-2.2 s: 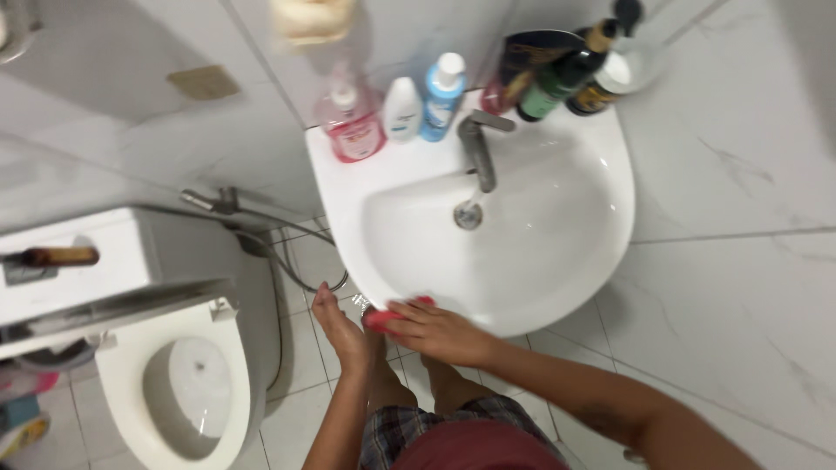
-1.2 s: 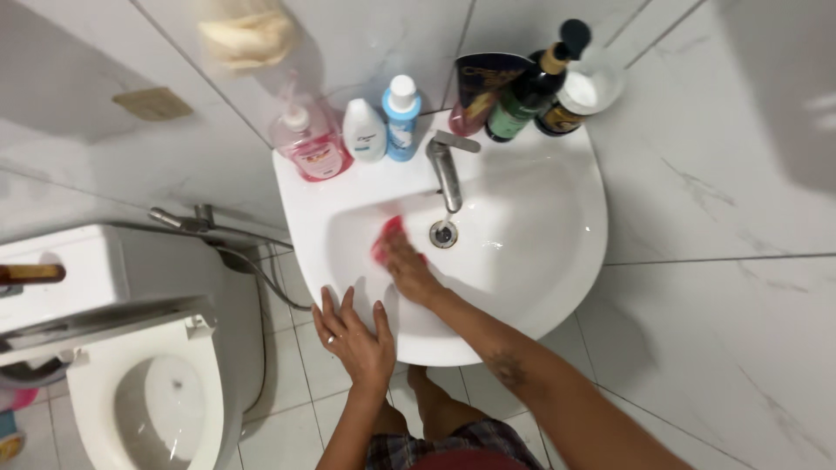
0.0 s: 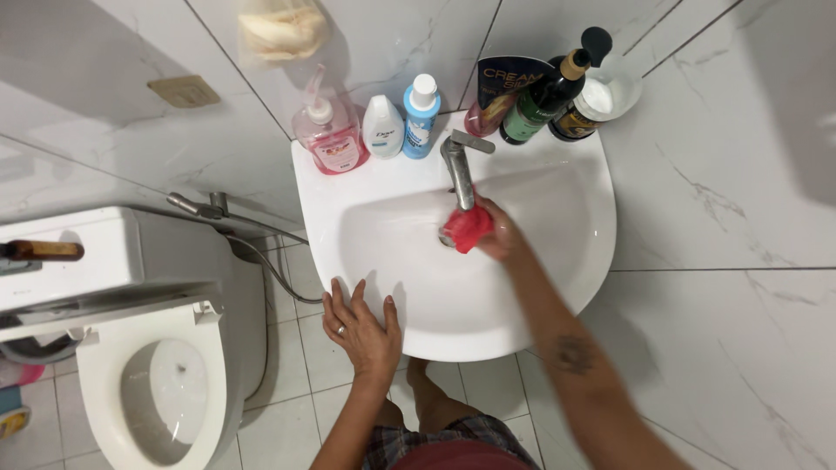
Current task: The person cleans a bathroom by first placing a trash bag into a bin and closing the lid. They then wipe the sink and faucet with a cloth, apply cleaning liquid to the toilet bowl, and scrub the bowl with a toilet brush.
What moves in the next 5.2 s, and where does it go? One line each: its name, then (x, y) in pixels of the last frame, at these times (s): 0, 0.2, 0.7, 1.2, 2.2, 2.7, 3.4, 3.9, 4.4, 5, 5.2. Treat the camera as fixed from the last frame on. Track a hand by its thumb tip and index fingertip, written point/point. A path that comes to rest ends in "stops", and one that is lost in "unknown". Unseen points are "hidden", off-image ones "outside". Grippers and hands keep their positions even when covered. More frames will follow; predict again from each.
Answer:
red glove-shaped cleaning cloth: (466, 227) (442, 222) (458, 235) (444, 248) (457, 198) (494, 197) (400, 275) (357, 306) (343, 254) stops
left hand: (390, 303)/(359, 285) (389, 305)/(359, 287) (390, 305)/(362, 286) (430, 277)/(414, 262) (413, 294)/(416, 286) (417, 295)/(419, 288) (387, 278)/(387, 274) (303, 308)/(312, 320) (334, 280)/(313, 258) (262, 372)/(235, 365) (224, 400)/(199, 394)
right hand: (484, 200)/(465, 199) (459, 200)/(442, 199) (455, 201)/(452, 197) (458, 197)/(458, 226) (450, 197)/(457, 189) (501, 178)/(491, 170) (400, 270)/(398, 263) (391, 317)/(402, 301) (360, 294)/(353, 270) (240, 321)/(229, 300) (146, 321)/(132, 277)

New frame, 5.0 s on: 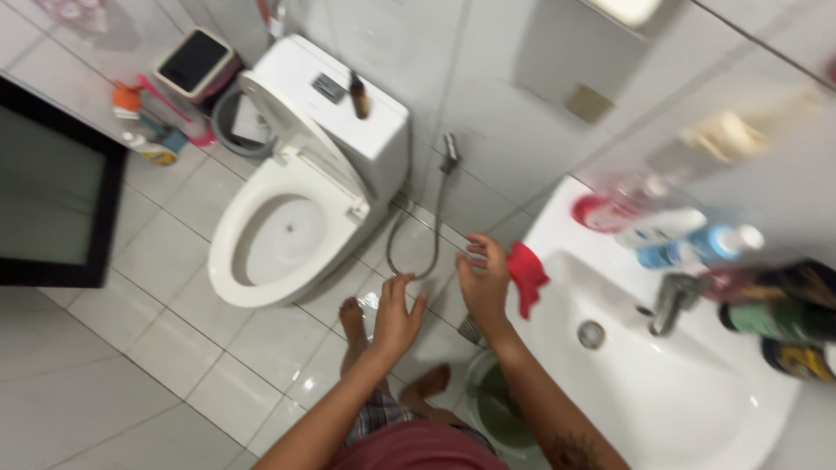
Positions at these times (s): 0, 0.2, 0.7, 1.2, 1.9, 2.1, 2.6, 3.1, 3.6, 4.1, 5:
brown spray bottle: (358, 95) (358, 95) (356, 77) (354, 59) (365, 56) stops
white toilet lid: (304, 137) (304, 137) (304, 137) (304, 137) (304, 137) (304, 137) (304, 137) (304, 137) (304, 137) (304, 137) (290, 166)
left hand: (424, 295)/(410, 273) (379, 287)/(367, 267) (270, 240)/(268, 229) (251, 222)/(249, 214) (153, 280)/(148, 274) (92, 284)/(94, 277) (53, 223)/(55, 217) (49, 190)/(50, 184) (93, 183)/(102, 175) (199, 168)/(192, 143) (203, 157)/(204, 103)
right hand: (458, 253)/(469, 236) (387, 194)/(408, 163) (344, 87)/(357, 74) (338, 74)/(361, 51) (318, 100)/(324, 97) (252, 127)/(258, 123) (219, 219)/(224, 214) (134, 169)/(142, 171) (178, 244)/(188, 249) (252, 312)/(255, 316) (325, 74)/(344, 83)

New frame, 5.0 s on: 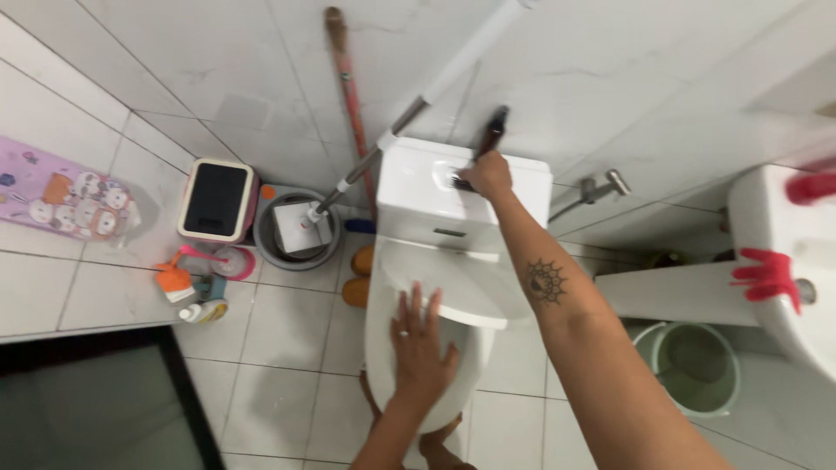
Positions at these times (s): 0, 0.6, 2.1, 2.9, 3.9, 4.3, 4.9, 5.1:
white toilet lid: (455, 285) (452, 280) (472, 218) stops
white cleaner bottle with yellow label: (204, 311) (204, 311) (204, 311) (204, 311) (325, 381) (432, 427) (500, 437) (487, 423)
left hand: (453, 346)/(437, 291) (444, 339)/(433, 278) (381, 380)/(344, 350) (197, 346)/(175, 338) (275, 383)/(282, 364) (398, 405)/(401, 379) (480, 392)/(486, 369) (466, 396)/(461, 386)
right hand: (458, 176)/(479, 176) (458, 178)/(475, 176) (435, 397)/(439, 389) (326, 416)/(330, 410) (312, 393)/(314, 355) (426, 464)/(437, 435) outside/(501, 436) (497, 459)/(510, 425)

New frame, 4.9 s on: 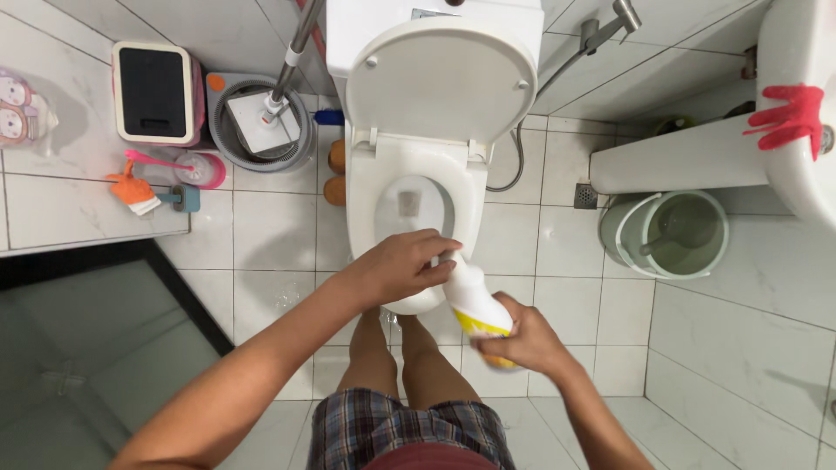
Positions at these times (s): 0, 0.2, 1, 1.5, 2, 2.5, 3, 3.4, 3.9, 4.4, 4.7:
white cleaner bottle with yellow label: (482, 313) (470, 301) (427, 332) (446, 317) (417, 312) (471, 261) (395, 324) (424, 236) (377, 262) (226, 257) (176, 229)
left hand: (450, 269)/(458, 246) (440, 277)/(436, 268) (419, 311)/(426, 317) (437, 299)/(441, 306) (403, 292)/(406, 297) (462, 242)/(464, 248) (380, 305)/(385, 311) (411, 226)/(412, 230) (365, 248)/(322, 224) (185, 255)/(164, 243) (166, 231)/(149, 225)
right hand: (477, 345)/(480, 312) (476, 333)/(489, 301) (413, 321)/(417, 329) (433, 308)/(434, 316) (406, 300)/(409, 304) (460, 250)/(459, 255) (383, 311)/(386, 317) (414, 234)/(415, 241) (364, 286)/(372, 263) (224, 268)/(220, 239) (177, 183)/(171, 159)

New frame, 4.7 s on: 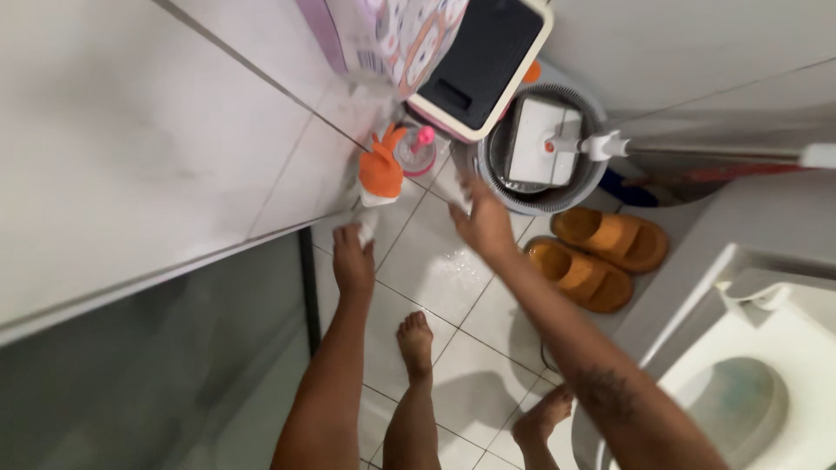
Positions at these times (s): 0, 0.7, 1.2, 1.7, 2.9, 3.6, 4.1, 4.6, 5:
pink toilet brush: (422, 140) (471, 182) outside (834, 465) outside outside outside outside (775, 356)
left hand: (373, 244)/(360, 226) (388, 249)/(366, 235) outside outside outside outside outside outside outside
right hand: (450, 209)/(465, 174) (491, 213)/(512, 211) outside outside outside outside outside outside outside

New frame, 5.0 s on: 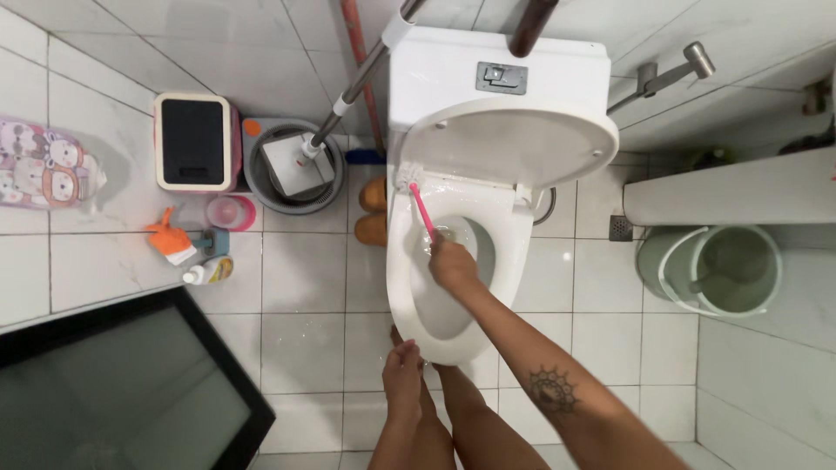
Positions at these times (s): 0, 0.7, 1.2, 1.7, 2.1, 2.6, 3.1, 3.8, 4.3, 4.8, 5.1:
pink toilet brush: (422, 209) (505, 248) (542, 232) (548, 230) (549, 236) (537, 219) (437, 254) (528, 311) (573, 306) (469, 294) (477, 346)
left hand: (414, 345)/(414, 339) (395, 346)/(391, 340) (427, 336)/(424, 333) (429, 341)/(425, 335) (422, 342)/(420, 337) (424, 342)/(423, 340) (434, 337)/(432, 333) (429, 338)/(428, 333) (437, 376)/(433, 370) (506, 415)/(500, 407) (499, 431)/(494, 425)
right hand: (438, 248)/(437, 229) (518, 310)/(518, 288) (546, 281)/(550, 263) (556, 272)/(556, 267) (565, 259)/(550, 256) (540, 272)/(545, 249) (484, 299)/(484, 290) (572, 358)/(562, 327) (627, 341)/(613, 317) (523, 310)/(508, 297) (533, 331)/(511, 320)

